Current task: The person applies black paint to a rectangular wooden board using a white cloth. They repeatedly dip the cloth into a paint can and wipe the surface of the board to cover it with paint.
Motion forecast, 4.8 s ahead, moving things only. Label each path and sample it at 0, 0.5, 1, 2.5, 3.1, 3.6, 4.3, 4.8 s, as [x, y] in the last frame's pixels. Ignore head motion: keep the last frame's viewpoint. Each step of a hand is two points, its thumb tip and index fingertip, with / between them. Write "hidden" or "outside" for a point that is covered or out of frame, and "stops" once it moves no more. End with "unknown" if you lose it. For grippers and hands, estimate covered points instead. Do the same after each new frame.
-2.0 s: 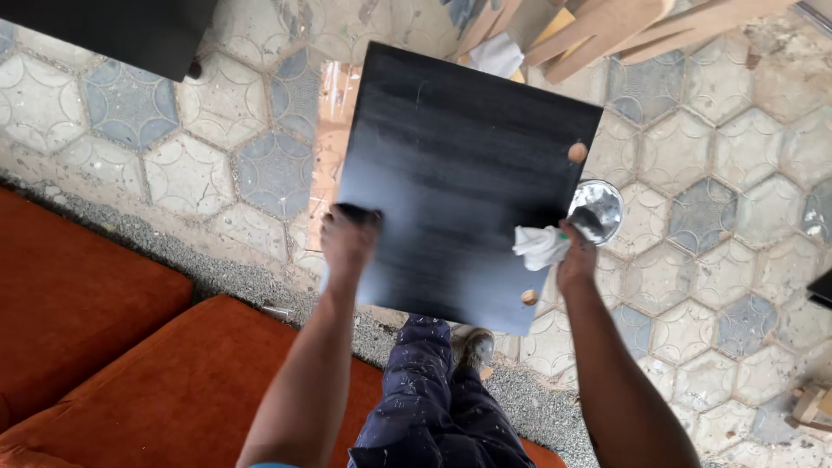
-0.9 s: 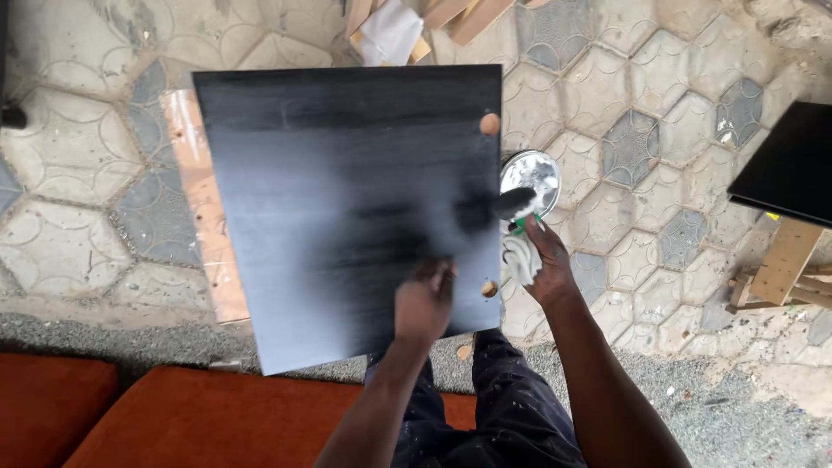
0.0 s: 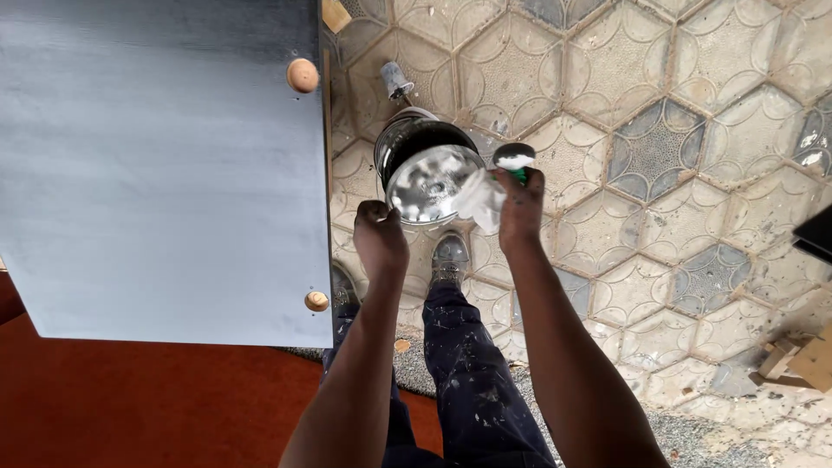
white cloth pad with green tie: [498, 185] [585, 249] [545, 193] [489, 205] [467, 259] [488, 282] [463, 268] [428, 176]
can of black paint: [422, 153] [422, 153] [430, 176] [421, 166] [435, 170] [434, 198] [422, 175] [423, 170]
round metal paint can lid: [435, 185] [526, 228] [502, 147] hidden hidden hidden hidden hidden
left hand: [399, 214]/[391, 212] [437, 249]/[432, 241] [413, 235]/[405, 208] [386, 232]/[379, 209] [399, 221]/[393, 188] [391, 236]/[385, 207] [389, 226]/[382, 202] [378, 212]/[365, 200]
right hand: [489, 169]/[510, 169] [576, 237]/[585, 227] [540, 184]/[547, 183] [500, 192]/[498, 186] [481, 253]/[476, 246] [500, 272]/[495, 269] [470, 251]/[472, 237] [423, 169]/[431, 162]

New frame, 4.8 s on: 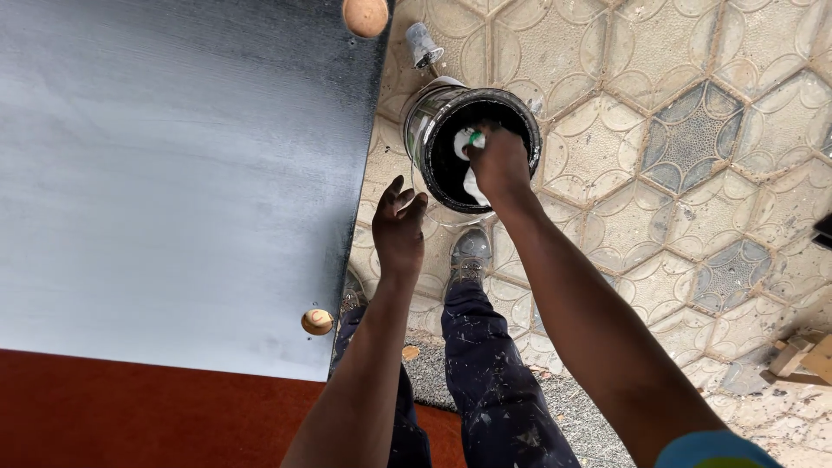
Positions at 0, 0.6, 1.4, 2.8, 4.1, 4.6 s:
white cloth pad with green tie: [473, 156] [476, 167] [491, 184] [480, 210] [475, 201] [491, 214]
left hand: [424, 195]/[403, 181] [426, 192]/[424, 184] [427, 180]/[431, 179] [415, 216]/[418, 185] [419, 222]/[422, 188] [419, 226]/[423, 193]
right hand: [468, 147]/[477, 138] [468, 145]/[467, 148] [478, 159]/[479, 167] [478, 181]/[472, 187] [470, 171]/[468, 163] [496, 191]/[498, 182]

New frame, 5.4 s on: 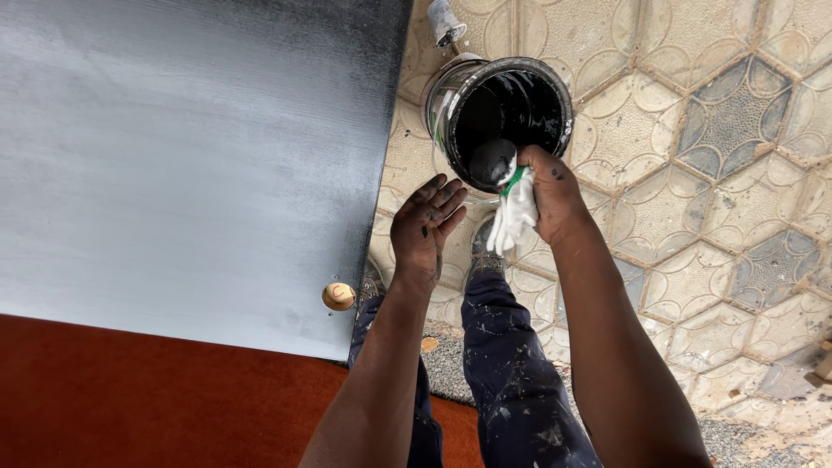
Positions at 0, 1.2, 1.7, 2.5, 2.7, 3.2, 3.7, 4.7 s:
white cloth pad with green tie: [507, 189] [477, 257] [388, 367] [390, 373] [399, 288] outside [396, 289] [337, 420]
left hand: [439, 211]/[444, 176] [254, 88]/[274, 180] [258, 95]/[274, 135] [262, 93]/[274, 128] [267, 99]/[270, 169] [268, 80]/[262, 177] [260, 85]/[261, 172] [208, 58]/[227, 160]
right hand: [512, 166]/[510, 164] [484, 226]/[454, 205] [385, 366]/[385, 337] [383, 375]/[389, 359] [392, 281]/[397, 271] outside [385, 269]/[394, 256] [335, 426]/[319, 411]

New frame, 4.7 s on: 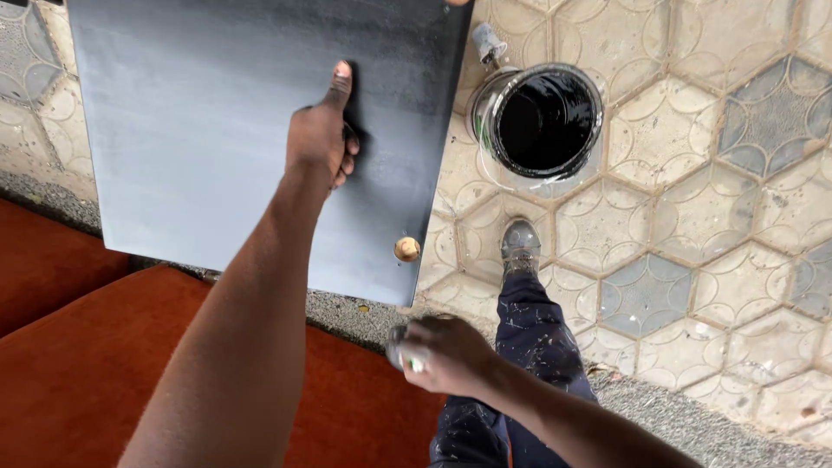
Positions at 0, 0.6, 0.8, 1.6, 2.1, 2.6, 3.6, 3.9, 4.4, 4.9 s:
black rectangular wooden board: [260, 110] [260, 110] [260, 110] [260, 110] [260, 110] [293, 99] [265, 94] [289, 110] [301, 109] [298, 102]
white cloth pad with green tie: [407, 351] [444, 278] [464, 186] outside [574, 14] outside [466, 277] [498, 99] outside [498, 229]
left hand: [343, 59]/[346, 130] [357, 63]/[355, 141] [353, 64]/[362, 138] [344, 44]/[338, 120] [342, 40]/[346, 119] [248, 210]/[201, 258] [397, 157]/[288, 130] [294, 207]/[228, 255] [192, 207]/[212, 238] [303, 118]/[272, 113]
right hand: [406, 356]/[393, 342] [436, 247]/[426, 257] [457, 156]/[465, 168] outside outside outside [448, 249]/[436, 242] [490, 72]/[498, 64] outside [533, 198]/[521, 213]

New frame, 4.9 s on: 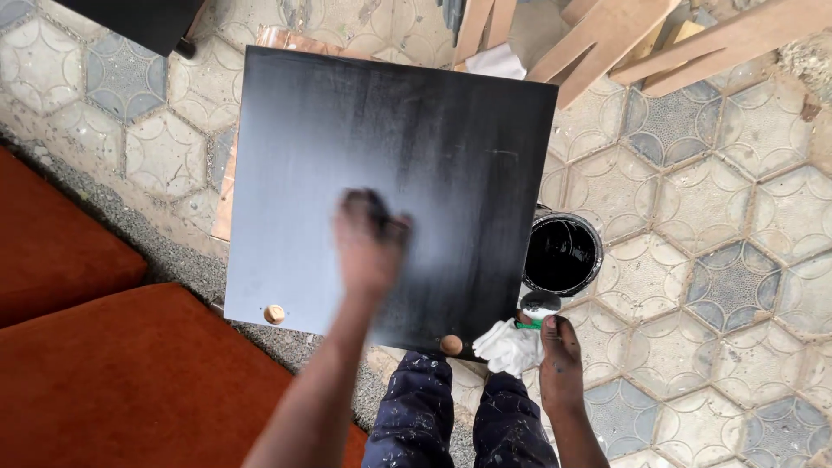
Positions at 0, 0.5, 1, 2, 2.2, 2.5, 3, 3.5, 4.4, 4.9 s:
white cloth pad with green tie: [520, 333] [567, 321] [549, 253] [554, 269] [548, 273] [554, 271] [556, 279] [537, 353] [535, 294] [527, 361]
left hand: [399, 217]/[378, 207] [513, 292]/[516, 237] [556, 341]/[560, 313] [526, 316]/[522, 303] [526, 295]/[512, 283] [522, 299]/[512, 284] [526, 307]/[519, 289] [515, 200]/[502, 240] [508, 159]/[482, 203] [505, 148]/[483, 197]
right hand: [553, 316]/[541, 324] [578, 305]/[583, 298] [552, 253]/[555, 251] [551, 256]/[552, 257] [544, 257]/[546, 257] [546, 254]/[546, 258] [548, 255]/[549, 252] [542, 352]/[539, 331] [540, 276]/[539, 280] [520, 333]/[520, 343]

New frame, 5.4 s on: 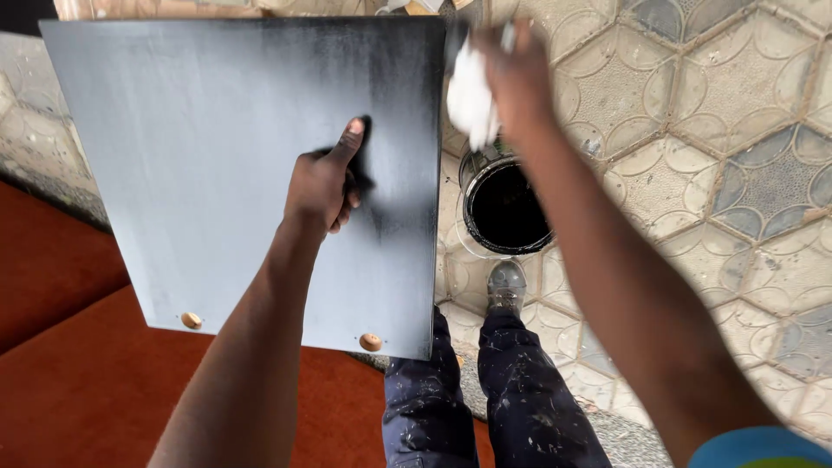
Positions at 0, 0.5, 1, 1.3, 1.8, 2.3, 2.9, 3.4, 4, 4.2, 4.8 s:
white cloth pad with green tie: [468, 78] [433, 345] [451, 277] [462, 79] [452, 308] [443, 42] [457, 385] [489, 286] [468, 50] [478, 111] [460, 228]
left hand: [360, 116]/[341, 180] [351, 123]/[346, 195] [359, 126]/[347, 193] [368, 125]/[348, 186] [364, 120]/[355, 180] [350, 112]/[342, 182] [346, 139]/[342, 187] [355, 121]/[345, 185] [358, 113]/[341, 186] stops
right hand: [467, 67]/[477, 72] [437, 365]/[423, 348] [455, 272]/[458, 261] [461, 69]/[471, 58] [445, 289]/[446, 289] [423, 73]/[433, 58] [446, 376]/[446, 367] [498, 269]/[500, 249] [468, 44]/[462, 2] [478, 80]/[458, 55] [457, 215]/[432, 200]

